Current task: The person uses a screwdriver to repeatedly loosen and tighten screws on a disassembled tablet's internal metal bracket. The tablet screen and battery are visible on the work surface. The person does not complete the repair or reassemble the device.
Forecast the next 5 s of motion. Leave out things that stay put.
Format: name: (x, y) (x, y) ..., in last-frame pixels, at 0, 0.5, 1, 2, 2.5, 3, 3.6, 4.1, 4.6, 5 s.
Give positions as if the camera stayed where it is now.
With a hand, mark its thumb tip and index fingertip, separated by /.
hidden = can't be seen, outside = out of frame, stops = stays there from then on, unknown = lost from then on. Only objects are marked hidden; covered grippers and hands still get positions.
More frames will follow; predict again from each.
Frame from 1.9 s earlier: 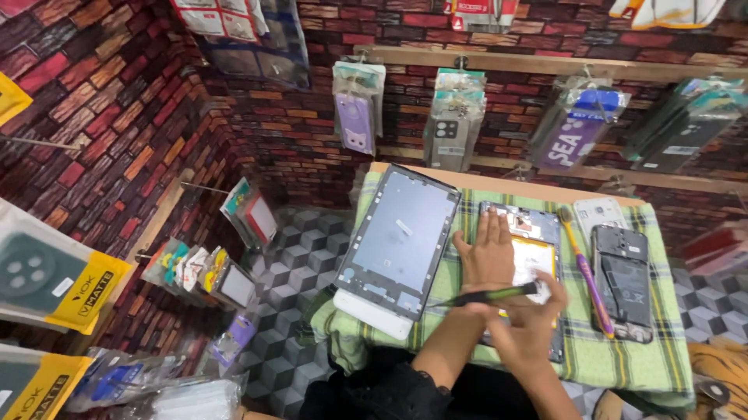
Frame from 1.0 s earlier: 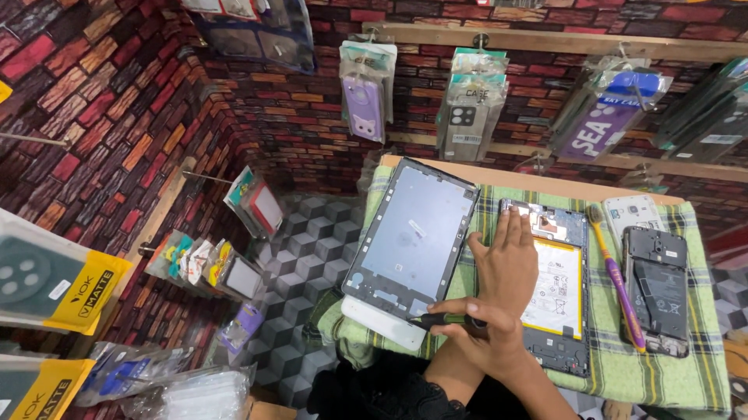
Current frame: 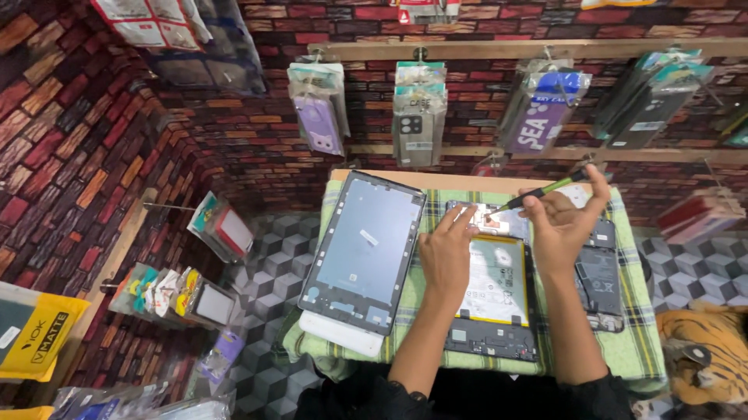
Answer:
black and green precision screwdriver: (534, 194) (502, 166) (462, 168) (401, 194) (389, 214) (376, 225) (386, 236) (395, 250) (408, 249) (406, 249)
left hand: (474, 229)/(473, 208) (452, 197)/(456, 191) (425, 195)/(425, 189) (376, 209)/(377, 198) (367, 225)/(369, 211) (361, 237)/(362, 221) (369, 254)/(371, 235) (378, 265)/(381, 245) (382, 259)/(384, 242) (378, 254)/(381, 242)
right hand: (527, 192)/(586, 162) (491, 167)/(538, 136) (455, 172)/(494, 142) (399, 199)/(414, 174) (390, 218)/(401, 195) (382, 226)/(390, 208) (386, 237)/(399, 218) (395, 251)/(408, 232) (403, 243)/(424, 233) (404, 249)/(427, 235)

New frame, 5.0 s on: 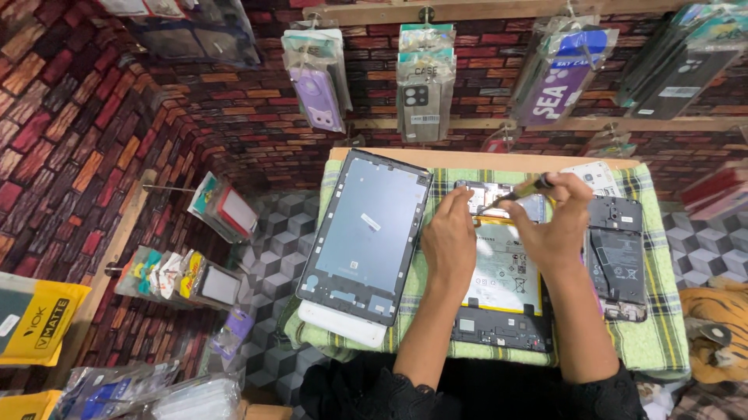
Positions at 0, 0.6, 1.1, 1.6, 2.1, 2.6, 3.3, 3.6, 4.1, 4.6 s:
black and green precision screwdriver: (514, 195) (510, 191) (512, 176) (515, 176) (506, 174) (517, 202) (412, 328) (413, 337) (484, 307) (578, 199)
left hand: (463, 207)/(466, 193) (471, 205)/(473, 187) (470, 205)/(470, 187) (471, 199)/(472, 182) (473, 209)/(472, 182) (473, 197)/(476, 177) (463, 212)/(466, 200) (466, 220)/(467, 206) (474, 228)/(479, 213) (500, 226)/(494, 208)
right hand: (506, 197)/(552, 174) (500, 190)/(542, 168) (504, 191)/(544, 156) (501, 183)/(549, 155) (496, 182)/(533, 147) (488, 208)/(554, 199) (401, 337)/(432, 317) (402, 344)/(434, 326) (456, 310)/(528, 300) (555, 206)/(637, 181)

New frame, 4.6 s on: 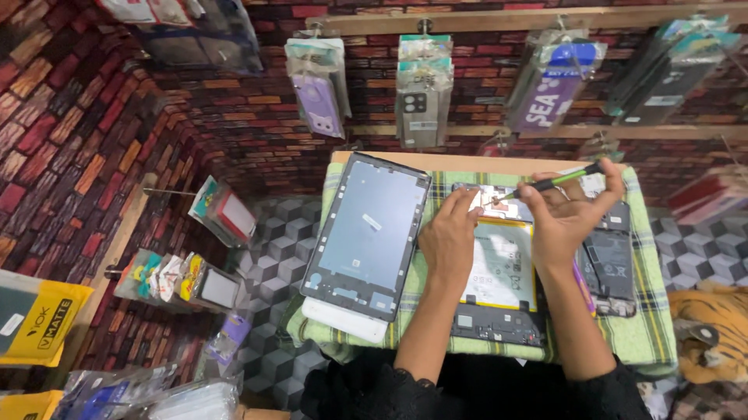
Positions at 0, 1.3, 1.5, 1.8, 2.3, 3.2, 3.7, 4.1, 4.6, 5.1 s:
black and green precision screwdriver: (547, 183) (531, 180) (528, 178) (525, 179) (521, 177) (522, 173) (521, 171) (520, 171) (518, 166) (493, 160)
left hand: (479, 209)/(473, 193) (475, 201)/(472, 197) (474, 199)/(472, 196) (471, 199)/(470, 195) (469, 198)/(466, 192) (462, 191)/(461, 185) (463, 190)/(463, 185) (462, 189)/(462, 183) (454, 195)/(450, 184) (445, 205)/(449, 185)
right hand: (527, 190)/(597, 166) (514, 185)/(580, 163) (509, 185)/(575, 160) (506, 186)/(570, 160) (501, 185)/(563, 160) (502, 180)/(568, 156) (500, 179)/(568, 154) (500, 179)/(568, 155) (499, 174)/(560, 154) (480, 169)/(519, 143)

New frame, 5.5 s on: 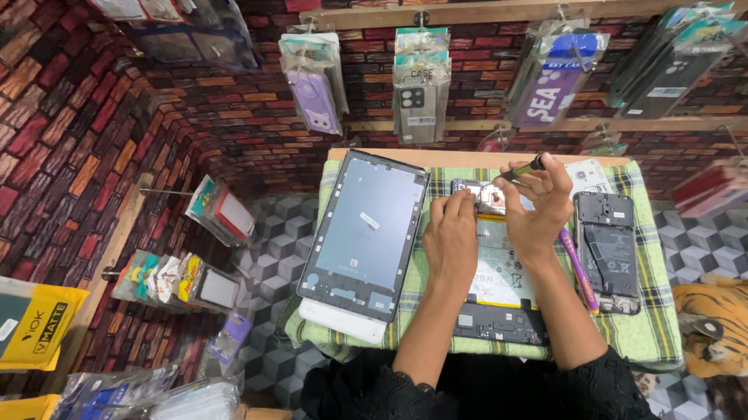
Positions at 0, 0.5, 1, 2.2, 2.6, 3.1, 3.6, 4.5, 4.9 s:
black and green precision screwdriver: (514, 173) (510, 171) (512, 169) (512, 166) (506, 167) (508, 164) (506, 166) (448, 232) (347, 264)
left hand: (468, 214)/(468, 195) (466, 215)/(466, 197) (467, 222)/(468, 201) (468, 214)/(467, 195) (464, 208)/(444, 176) (452, 211)/(447, 176) (457, 212)/(454, 184) (471, 215)/(458, 190) (451, 214)/(451, 193)
right hand: (502, 178)/(545, 155) (509, 176)/(542, 149) (502, 169)/(545, 139) (504, 169)/(544, 144) (497, 171)/(534, 147) (506, 171)/(539, 143) (503, 170)/(538, 141) (441, 240)/(451, 230) (342, 276)/(364, 251)

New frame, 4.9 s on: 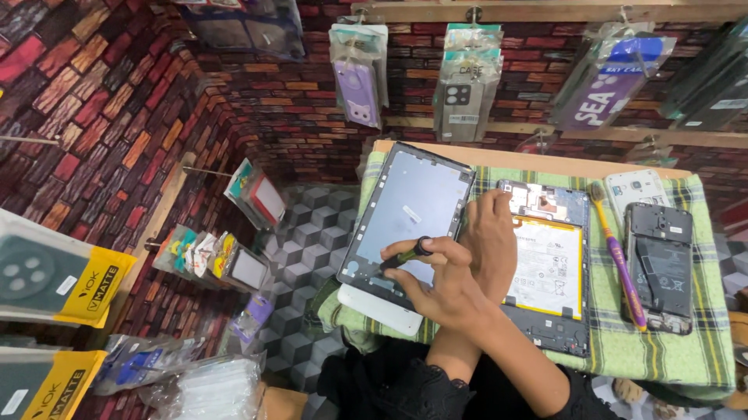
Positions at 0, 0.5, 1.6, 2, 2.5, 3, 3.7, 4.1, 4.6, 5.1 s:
black and green precision screwdriver: (400, 258) (420, 267) (609, 181) (604, 185) (594, 189) (595, 190) (586, 192) (571, 189) (562, 187) (544, 177)
left hand: (500, 218)/(502, 197) (496, 227)/(496, 204) (519, 212)/(520, 195) (514, 213)/(519, 191) (520, 212)/(526, 203) (524, 210)/(523, 205) (517, 215)/(513, 195) (507, 213)/(501, 198) stops
right hand: (391, 270)/(422, 246) (412, 278)/(445, 239) (586, 187)/(679, 163) (587, 189)/(667, 169) (579, 192)/(657, 172) (578, 193)/(657, 174) (567, 195)/(642, 177) (548, 194)/(609, 174) (544, 193)/(600, 171) (529, 185)/(569, 157)

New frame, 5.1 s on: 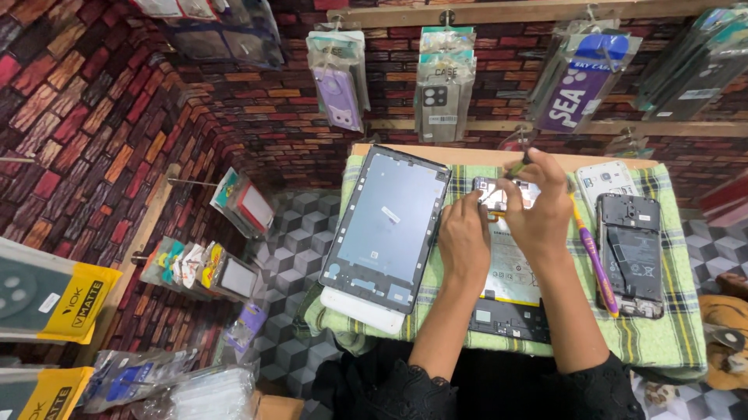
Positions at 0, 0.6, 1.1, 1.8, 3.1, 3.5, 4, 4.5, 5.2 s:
black and green precision screwdriver: (512, 171) (515, 178) (519, 177) (518, 175) (514, 176) (512, 177) (575, 193) (432, 295) (436, 302)
right hand: (500, 180)/(532, 152) (506, 180)/(544, 156) (513, 188)/(550, 164) (509, 181)/(549, 152) (511, 183)/(551, 158) (505, 182)/(546, 154) (525, 195)/(615, 185) (431, 307)/(458, 279) (430, 310)/(470, 292)

